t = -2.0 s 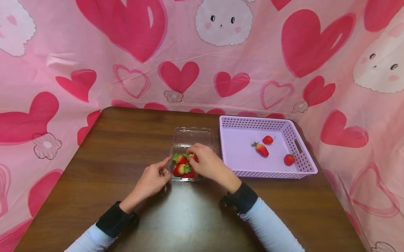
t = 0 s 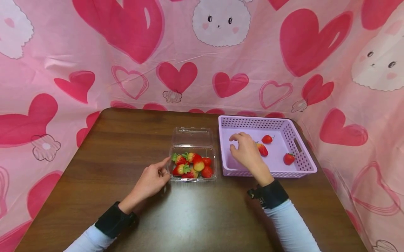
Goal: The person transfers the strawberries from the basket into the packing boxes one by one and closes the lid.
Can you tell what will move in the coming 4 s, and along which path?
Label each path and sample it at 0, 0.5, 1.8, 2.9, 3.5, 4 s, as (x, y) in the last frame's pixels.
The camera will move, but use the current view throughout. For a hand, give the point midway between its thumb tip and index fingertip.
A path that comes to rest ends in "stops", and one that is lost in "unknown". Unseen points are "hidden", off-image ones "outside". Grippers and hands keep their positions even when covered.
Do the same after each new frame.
right hand: (232, 143) (238, 143) (254, 145) (258, 151) stops

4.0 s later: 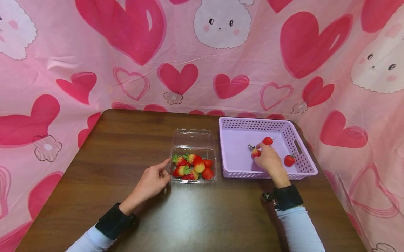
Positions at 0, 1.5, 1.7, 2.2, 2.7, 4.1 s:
long strawberry with yellow top and stem: (256, 153) (249, 150) (247, 151) (244, 150) (240, 151) (228, 151)
right hand: (256, 155) (248, 153) (245, 152) (243, 152) (239, 153) (227, 153)

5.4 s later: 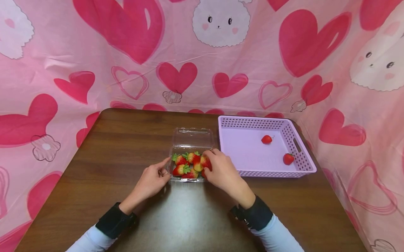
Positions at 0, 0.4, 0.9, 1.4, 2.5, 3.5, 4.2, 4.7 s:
long strawberry with yellow top and stem: (205, 161) (201, 165) (197, 169) stops
right hand: (202, 165) (199, 168) (194, 173) (192, 175) (194, 174) (201, 164) (216, 154) (228, 150)

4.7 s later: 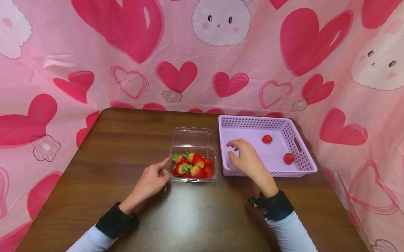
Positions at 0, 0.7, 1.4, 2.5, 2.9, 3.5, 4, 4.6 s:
right hand: (228, 150) (243, 149) (254, 149) (272, 151) (276, 152) (286, 160) stops

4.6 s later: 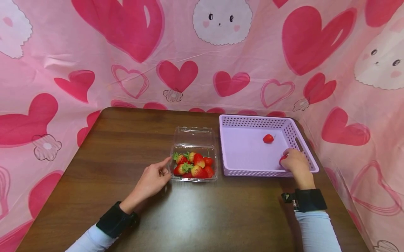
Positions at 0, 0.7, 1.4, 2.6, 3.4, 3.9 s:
plump deep red strawberry: (284, 159) (283, 159) (278, 153) (266, 150) (254, 149) (248, 149)
right hand: (286, 161) (284, 162) (278, 156) (265, 149) (254, 147) (247, 148)

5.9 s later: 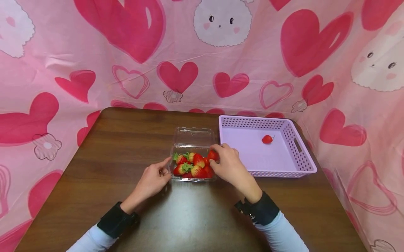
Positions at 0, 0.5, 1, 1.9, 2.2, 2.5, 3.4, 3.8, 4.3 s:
plump deep red strawberry: (213, 155) (199, 160) (195, 159) (189, 160) stops
right hand: (209, 157) (196, 160) (191, 159) (185, 161) (184, 162) (184, 162) (192, 154) (198, 149) (208, 144)

